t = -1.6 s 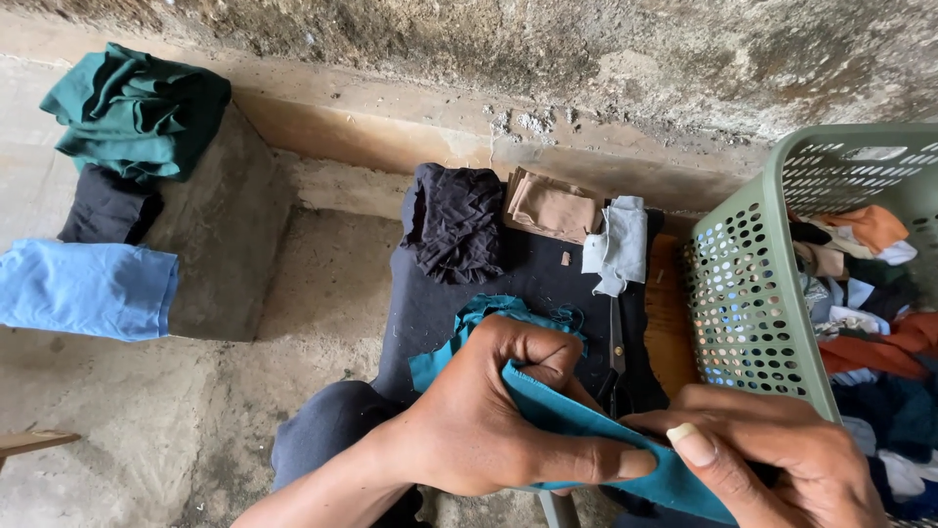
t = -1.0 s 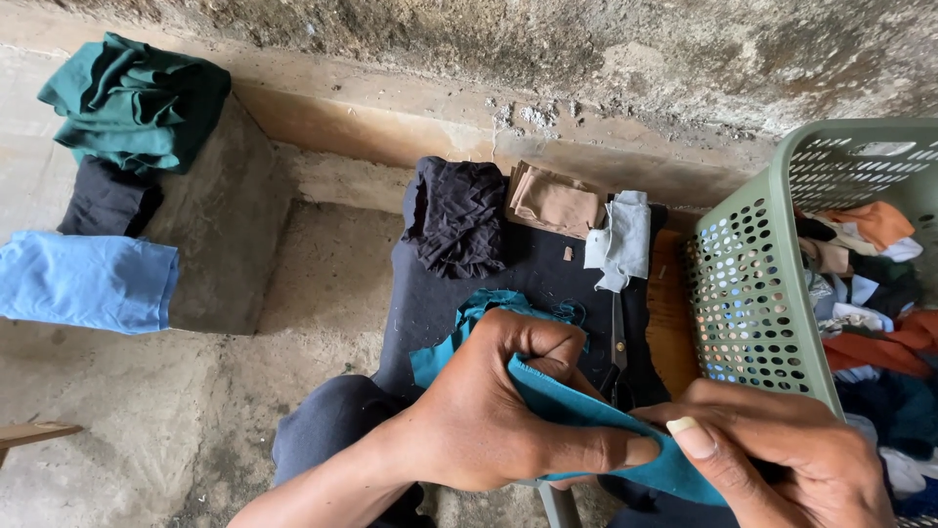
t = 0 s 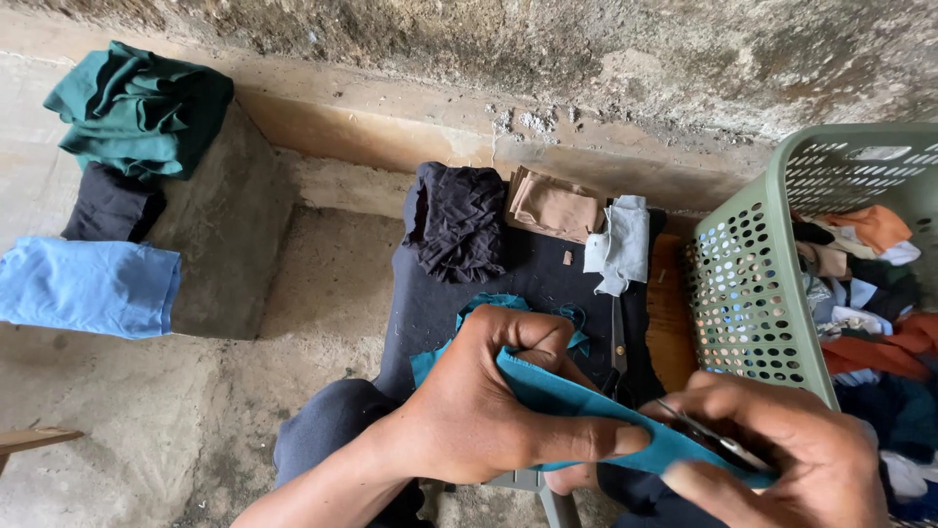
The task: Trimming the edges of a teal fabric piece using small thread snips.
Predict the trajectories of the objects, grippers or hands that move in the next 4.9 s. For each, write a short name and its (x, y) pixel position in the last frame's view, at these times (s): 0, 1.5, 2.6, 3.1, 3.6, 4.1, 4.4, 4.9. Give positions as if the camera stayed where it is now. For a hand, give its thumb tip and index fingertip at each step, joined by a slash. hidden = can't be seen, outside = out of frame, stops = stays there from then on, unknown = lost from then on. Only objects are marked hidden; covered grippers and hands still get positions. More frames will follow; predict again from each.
teal fabric piece: (604, 409) (605, 425) (592, 415) (593, 415) (591, 404) (631, 403) (613, 395) (595, 412)
small black thread snips: (714, 437) (663, 415) (709, 453) (712, 453) (717, 451) (760, 423) (727, 418) (666, 427)
left hand: (645, 443)/(556, 441) (635, 451)/(530, 416) (629, 441)/(534, 421) (632, 439)/(528, 418) (640, 435)/(549, 448) (626, 416)/(523, 373) (627, 416)/(515, 368) (625, 434)/(541, 411)
right hand: (671, 450)/(661, 417) (687, 409)/(659, 380) (663, 431)/(625, 419) (680, 440)/(656, 408) (649, 443)/(659, 459) (698, 418)/(746, 452) (714, 417)/(692, 380) (684, 430)/(661, 404)

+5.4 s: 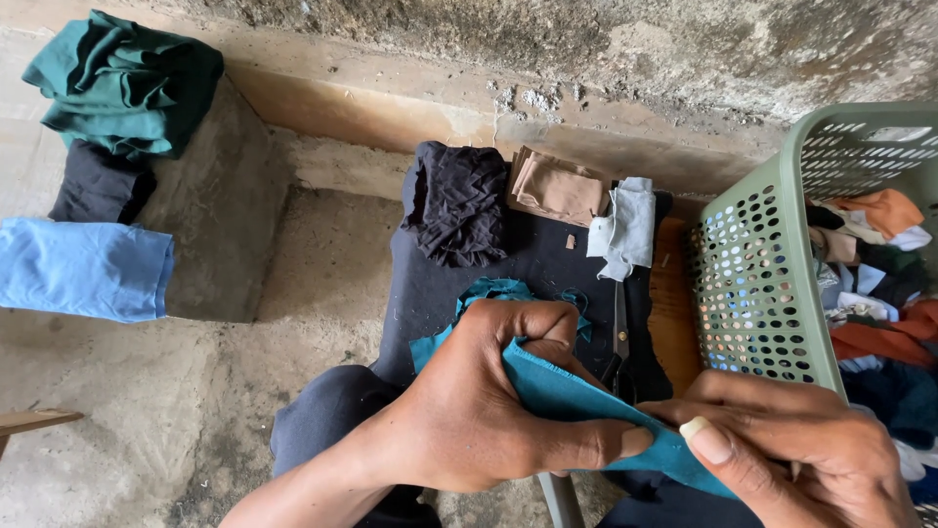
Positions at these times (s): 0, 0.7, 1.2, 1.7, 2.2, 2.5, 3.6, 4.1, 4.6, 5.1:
small black thread snips: (671, 427) (669, 425) (670, 424) (671, 421) (664, 421) (664, 421) (662, 419) (656, 417) (656, 421) (704, 448)
left hand: (644, 439)/(543, 408) (646, 441)/(557, 415) (647, 441)/(554, 415) (646, 437)/(560, 417) (648, 440)/(560, 419) (648, 440)/(557, 414) (647, 438)/(559, 417) (652, 446)/(565, 420) (652, 452)/(562, 420) (657, 449)/(541, 405)
right hand: (682, 427)/(637, 401) (678, 425)/(642, 412) (680, 425)/(646, 407) (687, 421)/(663, 395) (673, 418)/(643, 407) (671, 417)/(643, 416) (674, 412)/(635, 407) (666, 414)/(634, 417) (669, 414)/(636, 413) (662, 422)/(621, 398)

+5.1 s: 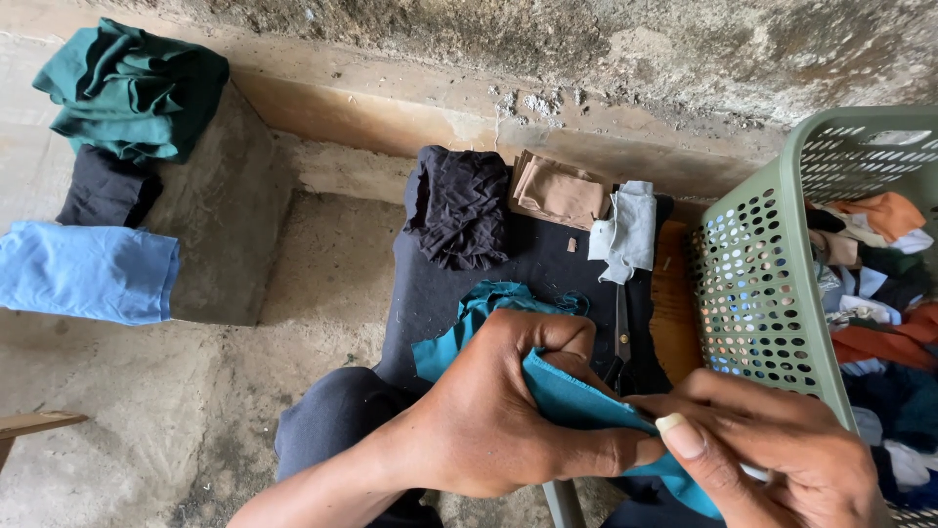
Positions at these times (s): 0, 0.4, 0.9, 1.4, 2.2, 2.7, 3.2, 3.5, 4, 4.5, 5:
teal fabric piece: (608, 417) (609, 418) (608, 420) (608, 417) (607, 416) (607, 416) (607, 416) (608, 417) (608, 408) (629, 407) (614, 415)
small black thread snips: (703, 446) (703, 446) (702, 446) (700, 444) (653, 416) (653, 419) (652, 419) (654, 419) (714, 436) (753, 438) (739, 434)
left hand: (657, 445)/(542, 402) (662, 450)/(539, 397) (661, 452)/(542, 399) (663, 450)/(541, 400) (655, 450)/(542, 410) (659, 448)/(551, 413) (658, 449)/(557, 415) (656, 449)/(555, 415) (659, 445)/(562, 431) (644, 440)/(559, 419) (654, 457)/(554, 418)
right hand: (662, 421)/(622, 398) (658, 416)/(623, 401) (660, 416)/(627, 398) (660, 416)/(617, 400) (665, 415)/(628, 397) (672, 417)/(624, 400) (669, 420)/(625, 393) (666, 416)/(630, 394) (656, 454)/(646, 405) (691, 434)/(709, 445) (643, 447)/(636, 385)

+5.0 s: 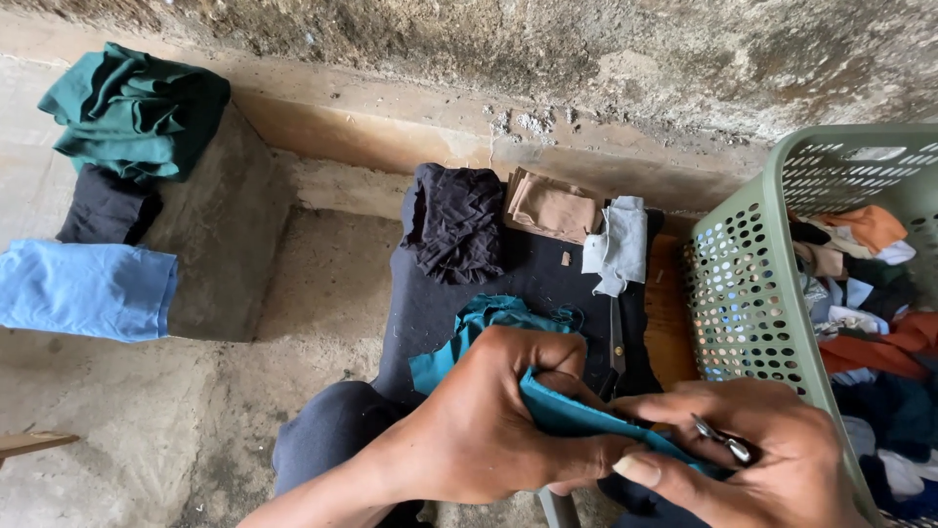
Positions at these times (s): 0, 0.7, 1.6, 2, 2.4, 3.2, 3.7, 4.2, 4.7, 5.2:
teal fabric piece: (604, 422) (609, 434) (606, 425) (605, 425) (604, 425) (607, 417) (647, 409) (664, 382) (683, 354) (622, 366)
small black thread snips: (724, 440) (774, 419) (653, 433) (650, 433) (649, 432) (726, 449) (787, 429) (860, 406) (864, 363) (777, 450)
left hand: (640, 461)/(545, 425) (647, 469)/(525, 412) (638, 457)/(518, 405) (640, 459)/(517, 403) (637, 461)/(516, 396) (641, 448)/(540, 426) (613, 401)/(522, 338) (584, 307)/(594, 330) (570, 337)/(636, 307) (685, 429)/(638, 430)
right hand: (633, 454)/(626, 394) (715, 389)/(688, 407) (665, 435)/(625, 410) (663, 433)/(621, 423) (661, 432)/(626, 424) (658, 437)/(664, 425) (713, 418)/(730, 444) (775, 389)/(775, 374) (802, 364)/(793, 355) (708, 418)/(714, 443)

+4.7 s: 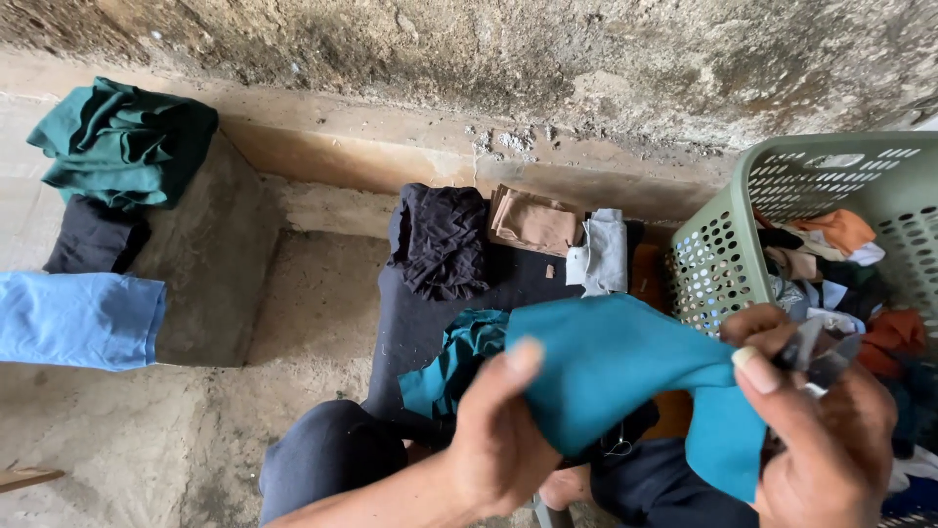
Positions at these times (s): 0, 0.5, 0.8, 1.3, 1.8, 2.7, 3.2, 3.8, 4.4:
teal fabric piece: (645, 359) (583, 372) (575, 376) (574, 381) (556, 389) (558, 401) stops
small black thread snips: (811, 361) (731, 446) (746, 466) (748, 446) (718, 413) hidden hidden hidden hidden
left hand: (534, 347)/(601, 316) (630, 427)/(589, 431) (608, 423)/(617, 371) (620, 403)/(568, 429) (617, 436)/(544, 457) (599, 415)/(563, 415) (599, 415)/(522, 443) (596, 424)/(564, 429) (600, 422)/(562, 431)
right hand: (755, 364)/(749, 356) (667, 419)/(675, 443) (676, 434)/(682, 438) (682, 400)/(681, 427) (746, 413)/(701, 399) (657, 435)/(662, 395) (655, 432)/(674, 396) (666, 411)/(644, 409) (656, 439)/(646, 414)

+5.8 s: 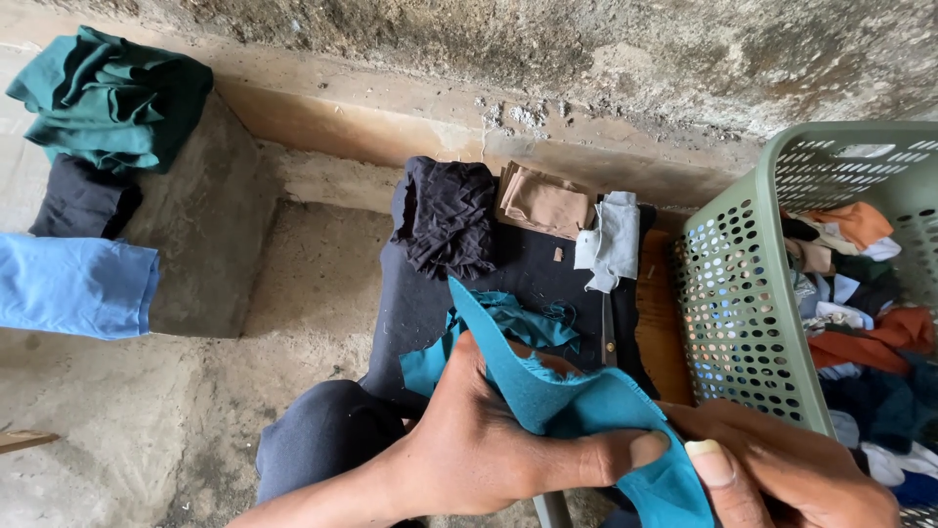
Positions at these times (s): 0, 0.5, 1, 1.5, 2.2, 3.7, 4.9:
left hand: (662, 446)/(604, 454) (655, 428)/(579, 454) (656, 431)/(566, 455) (660, 428)/(599, 452) (655, 425)/(607, 449) (648, 414)/(611, 433) (654, 423)/(609, 435)
right hand: (685, 434)/(660, 408) (688, 428)/(654, 404) (687, 427)/(651, 413) (698, 418)/(650, 435) (711, 459)/(705, 380) (684, 415)/(663, 385) (681, 425)/(663, 393)

